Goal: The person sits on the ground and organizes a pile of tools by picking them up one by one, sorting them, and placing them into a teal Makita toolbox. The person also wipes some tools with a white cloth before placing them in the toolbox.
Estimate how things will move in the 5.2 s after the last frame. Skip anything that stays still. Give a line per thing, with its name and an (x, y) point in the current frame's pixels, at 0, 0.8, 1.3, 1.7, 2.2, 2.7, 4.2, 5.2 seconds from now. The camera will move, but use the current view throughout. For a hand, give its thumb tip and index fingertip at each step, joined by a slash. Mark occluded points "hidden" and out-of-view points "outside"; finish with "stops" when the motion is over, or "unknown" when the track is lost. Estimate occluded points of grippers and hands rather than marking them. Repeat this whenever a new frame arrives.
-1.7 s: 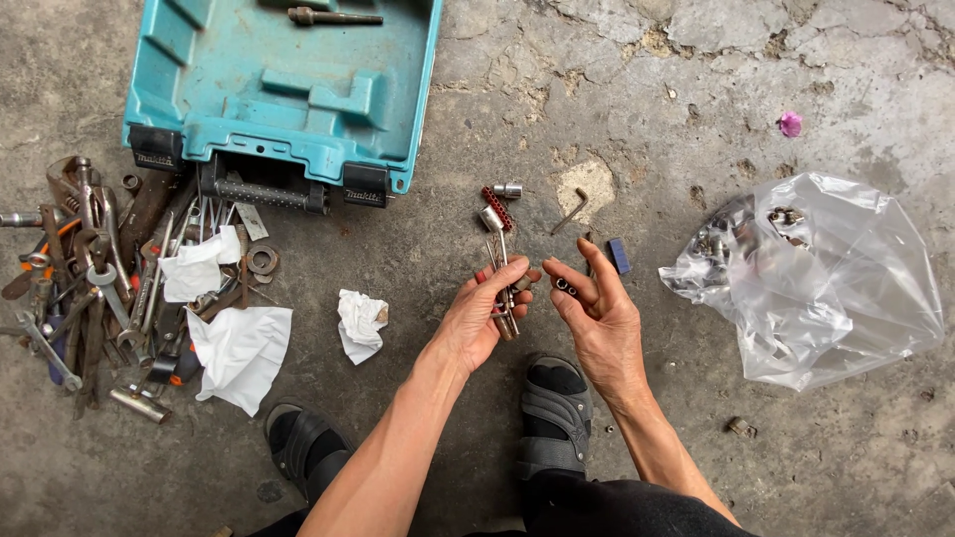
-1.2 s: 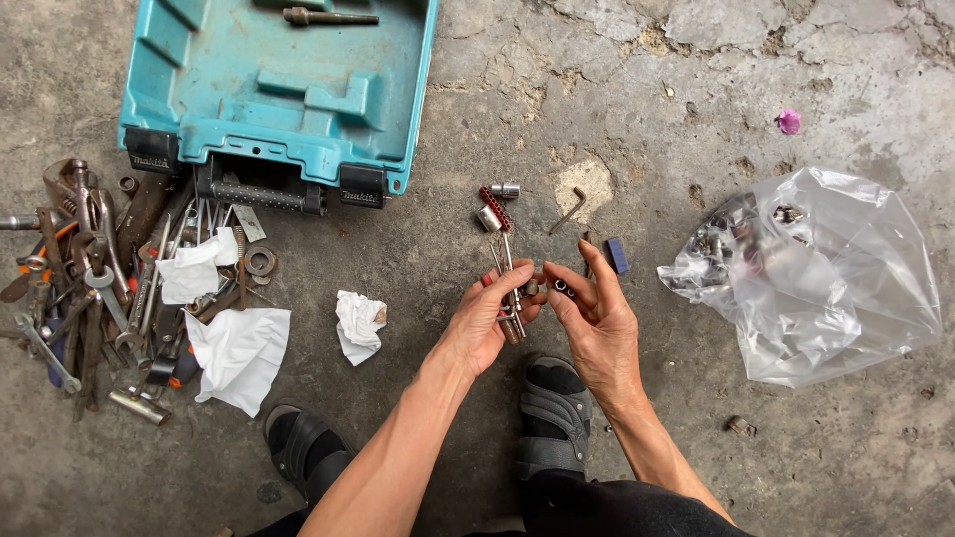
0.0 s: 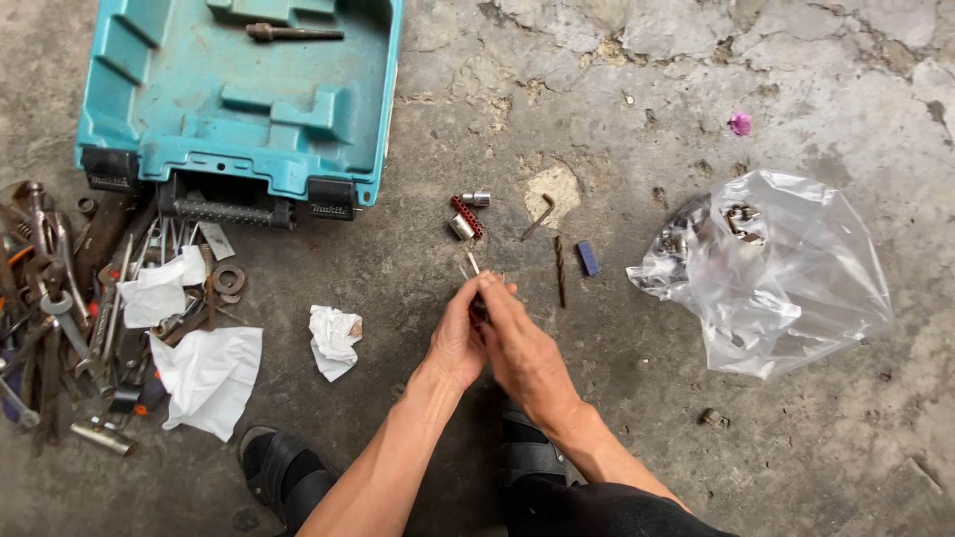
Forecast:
bunch of screwdriver bits and small sockets: (477, 291) (441, 294) (437, 298) (415, 293) (399, 292) (398, 292) (446, 311) (445, 228)
blue bit holder: (586, 258) (593, 249) (594, 246) (591, 235) (589, 220) (601, 227) stops
dark hex key: (540, 216) (540, 216) (540, 216) (540, 216) (605, 213) hidden hidden hidden
rusty drill bit: (560, 272) (560, 272) (560, 272) (560, 272) (560, 272) (545, 259) hidden (502, 171)
small silver open-end wrench: hidden (479, 303) (479, 303) (479, 303) (479, 303) (479, 303) (472, 296) (528, 192)
left hand: (488, 275)/(499, 279) (435, 252)/(447, 268) (432, 253)/(444, 271) (406, 251)/(419, 269) (393, 251)/(404, 265) (394, 251)/(403, 263) (466, 308)/(465, 308) (473, 225)/(460, 236)
right hand: (482, 329)/(479, 281) (590, 258)/(593, 255) (587, 255)/(599, 247) (546, 222)/(559, 230) (595, 225)/(597, 225) (550, 270)/(568, 267) (474, 305)/(473, 302) (504, 190)/(510, 197)

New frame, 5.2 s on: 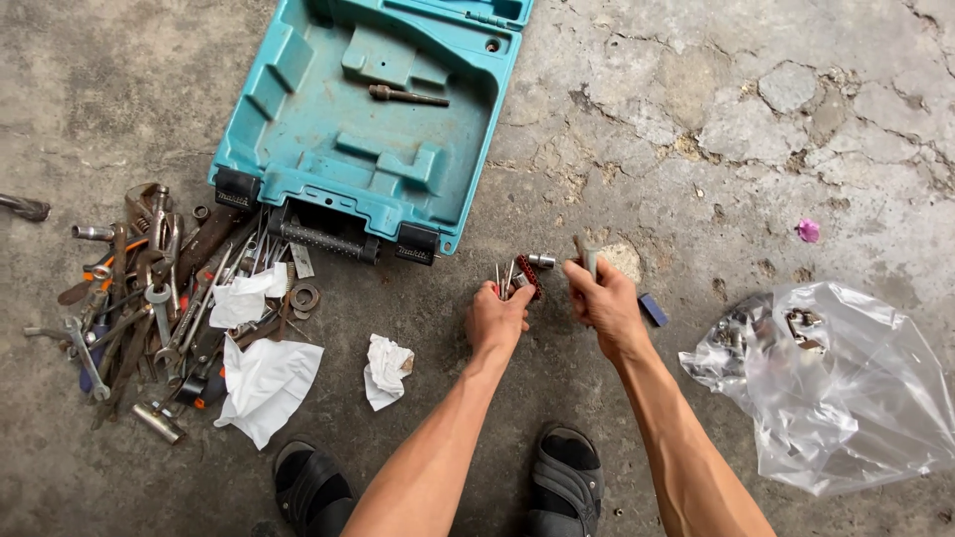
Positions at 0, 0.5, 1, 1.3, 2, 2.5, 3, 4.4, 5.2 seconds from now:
bunch of screwdriver bits and small sockets: (504, 286) (518, 336) (495, 196) (344, 100) outside outside outside outside (355, 73)
rusty drill bit: (580, 254) (573, 202) (563, 132) (555, 76) (348, 6) (401, 86) (395, 126) (396, 95) hidden
small silver open-end wrench: (591, 268) (553, 262) (611, 198) (575, 107) (362, 30) (421, 107) (411, 148) (419, 115) (445, 148)
chrome socket: (519, 282) (525, 301) (488, 166) (386, 103) (298, 13) outside stops
chrome socket: (542, 261) (553, 237) (571, 198) (527, 107) (313, 3) outside stops
left hand: (532, 288)/(517, 296) (532, 314)/(524, 322) (490, 190)/(464, 187) (391, 114)/(376, 128) (304, 22)/(305, 29) (280, 9)/(308, 14) (318, 9)/(326, 25) (311, 64)/(331, 49) (431, 164)/(450, 146)
right hand: (568, 263)/(572, 270) (537, 279)/(552, 278) (581, 189)/(581, 206) (531, 96)/(540, 120) (326, 19)/(336, 32) (401, 77)/(398, 85) (393, 121)/(393, 124) (423, 61)/(399, 85) (427, 114)/(436, 145)

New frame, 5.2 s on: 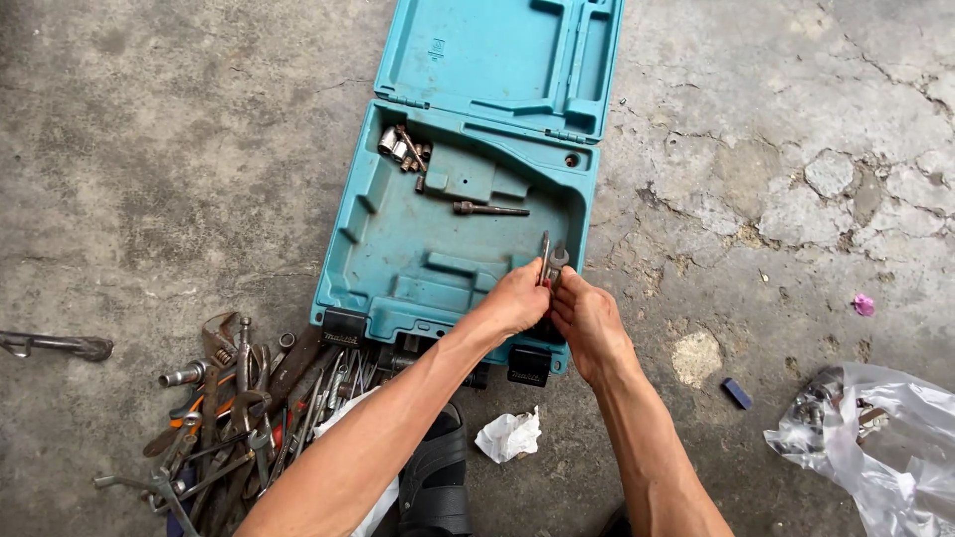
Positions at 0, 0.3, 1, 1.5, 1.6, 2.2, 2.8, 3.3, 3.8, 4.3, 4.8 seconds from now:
teal Makita toolbox: (475, 164) (475, 164) (475, 164) (475, 164) (475, 164) (475, 164) (527, 165) (546, 135) (546, 135) (548, 144) (539, 147)
bunch of screwdriver bits and small sockets: (543, 272) (662, 222) stops
dark steel extension bar: (491, 209) (491, 209) (495, 208) (513, 221) (542, 243) hidden hidden hidden hidden hidden hidden
small brass nut: hidden hidden hidden hidden hidden hidden (373, 127) (373, 127) (373, 127) (493, 194) (691, 303)
left hand: (546, 294)/(552, 266) (524, 277)/(532, 257) (475, 235)/(485, 214) (501, 248)/(493, 245) (539, 279)/(524, 275) (436, 299)/(441, 294) (403, 322)/(404, 309) (381, 301)/(395, 309) (375, 170)/(366, 153) (384, 153)/(392, 143) (664, 308)/(672, 290)
right hand: (558, 261)/(548, 274) (595, 278)/(583, 273) (554, 285)/(542, 272) (587, 276)/(583, 261) (584, 276)/(581, 261) (486, 318)/(480, 297) (538, 375)/(505, 310) (523, 316)/(526, 311) (477, 330)/(472, 285) (562, 295)/(548, 276) (704, 337)/(706, 305)

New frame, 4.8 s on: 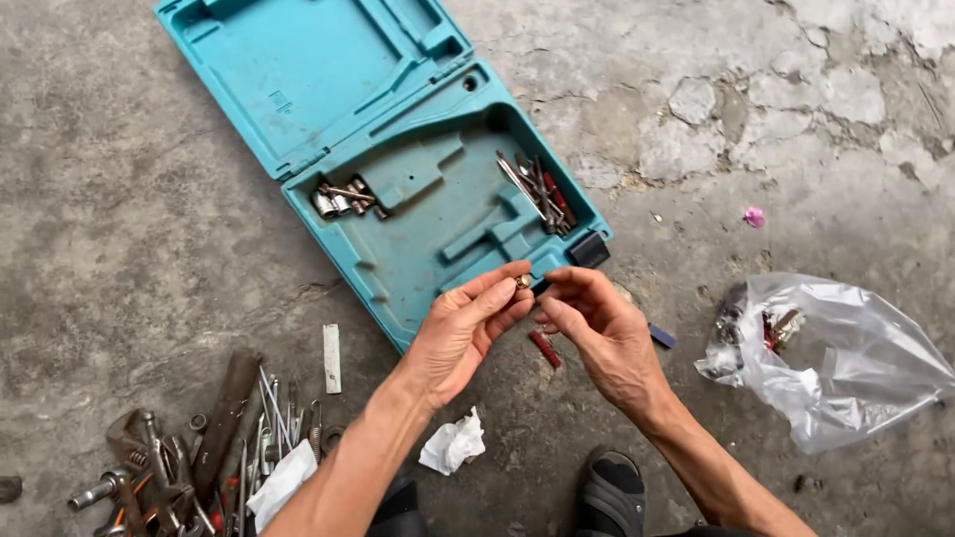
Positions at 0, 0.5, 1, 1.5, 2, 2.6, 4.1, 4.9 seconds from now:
blue bit holder: (661, 336) (661, 336) (661, 336) (652, 356) (641, 382) (818, 484) outside hidden
red bit holder: (545, 349) (545, 349) (545, 349) (558, 360) (632, 385) hidden outside hidden
small brass nut: (524, 280) (654, 340) hidden hidden hidden hidden hidden hidden
small dark socket: (803, 483) (803, 483) (803, 483) (803, 483) (803, 483) (803, 483) (819, 449) (601, 297)
left hand: (511, 289)/(523, 267) (627, 339)/(623, 301) (644, 323)/(661, 289) (549, 366)/(567, 352) (642, 406)/(634, 385) (853, 450)/(813, 439) (733, 435)/(737, 416) (579, 306)/(586, 297)
right hand: (552, 307)/(549, 274) (637, 344)/(640, 325) (866, 365)/(864, 364) (670, 360)/(675, 331) (653, 377)/(635, 360) (841, 463)/(806, 444) (817, 458)/(861, 444) (618, 293)/(614, 280)

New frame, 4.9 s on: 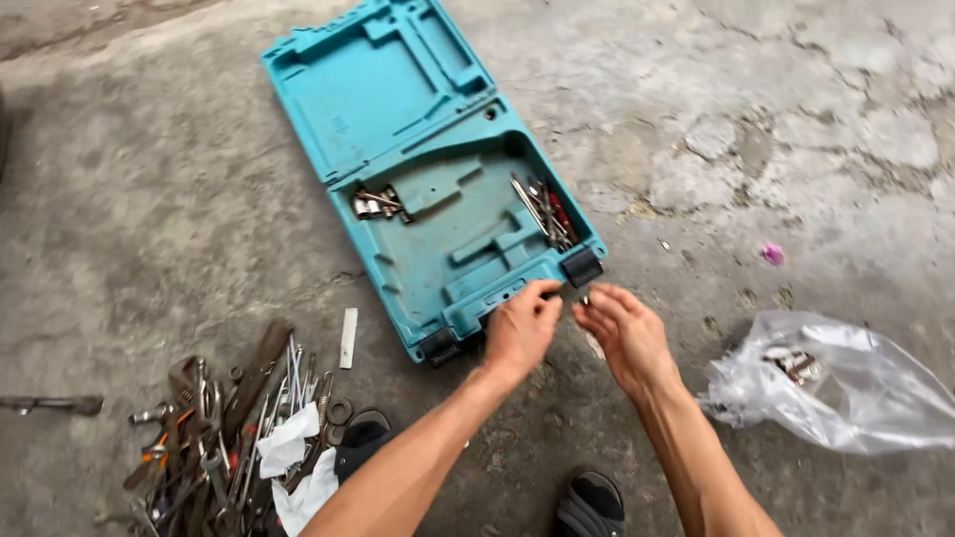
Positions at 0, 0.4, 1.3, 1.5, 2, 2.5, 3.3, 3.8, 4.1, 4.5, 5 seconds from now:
small dark socket: (583, 298) (558, 242) hidden hidden hidden hidden hidden hidden hidden (368, 306) (368, 306)
large white cloth: hidden hidden outside outside outside outside outside outside outside outside (289, 507)
left hand: (554, 299)/(564, 293) (444, 282)/(450, 267) (253, 363)/(257, 331) (256, 382)/(261, 350) (237, 427)/(245, 401) (275, 425)/(277, 417) outside outside outside outside outside
right hand: (597, 295)/(597, 284) (569, 233)/(571, 227) (548, 203)/(532, 191) (550, 196)/(533, 183) (341, 287)/(337, 273) (239, 496)/(208, 457) outside outside outside outside/(315, 521) (324, 503)/(333, 490)

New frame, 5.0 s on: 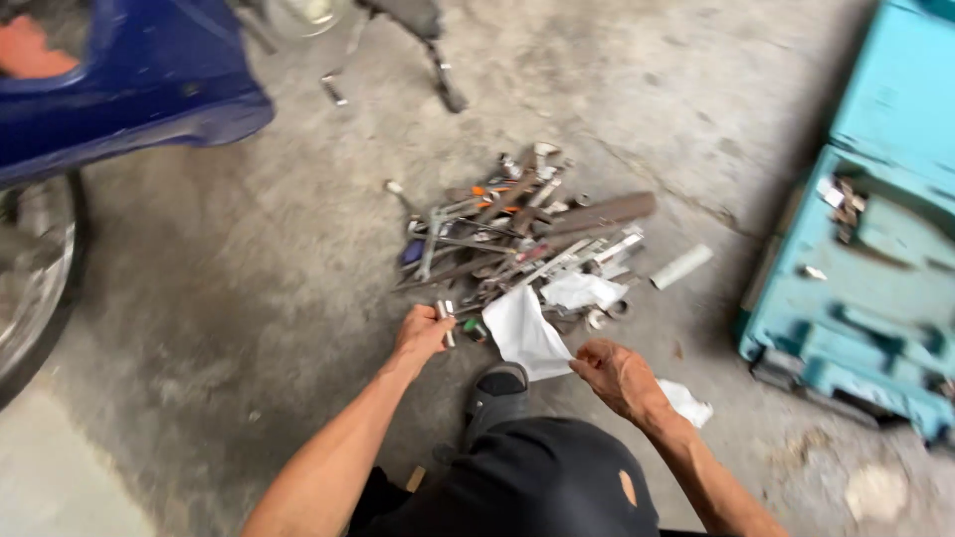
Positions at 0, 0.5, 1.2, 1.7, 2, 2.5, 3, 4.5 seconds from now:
teal Makita toolbox: (873, 224) (873, 224) (873, 224) (938, 241) (924, 298) (901, 330) stops
large white cloth: (525, 331) (645, 399) (629, 355) (637, 366) (625, 373) (608, 422) stops
flat pale metal strip: (680, 267) (680, 267) (680, 267) (680, 267) (680, 267) (690, 271) (690, 276) (905, 488)
left hand: (456, 321)/(451, 321) (468, 336)/(451, 300) (629, 351)/(656, 348) (643, 357)/(663, 354) (640, 371)/(653, 364) (681, 298)/(674, 269) (676, 291)/(672, 275) (572, 298)/(588, 290)
right hand: (571, 366)/(576, 361) (653, 435)/(661, 437) (822, 417)/(865, 383) (796, 413)/(843, 377) (749, 444)/(794, 423) (752, 424)/(774, 416) (725, 415)/(738, 409) (804, 443)/(836, 426)

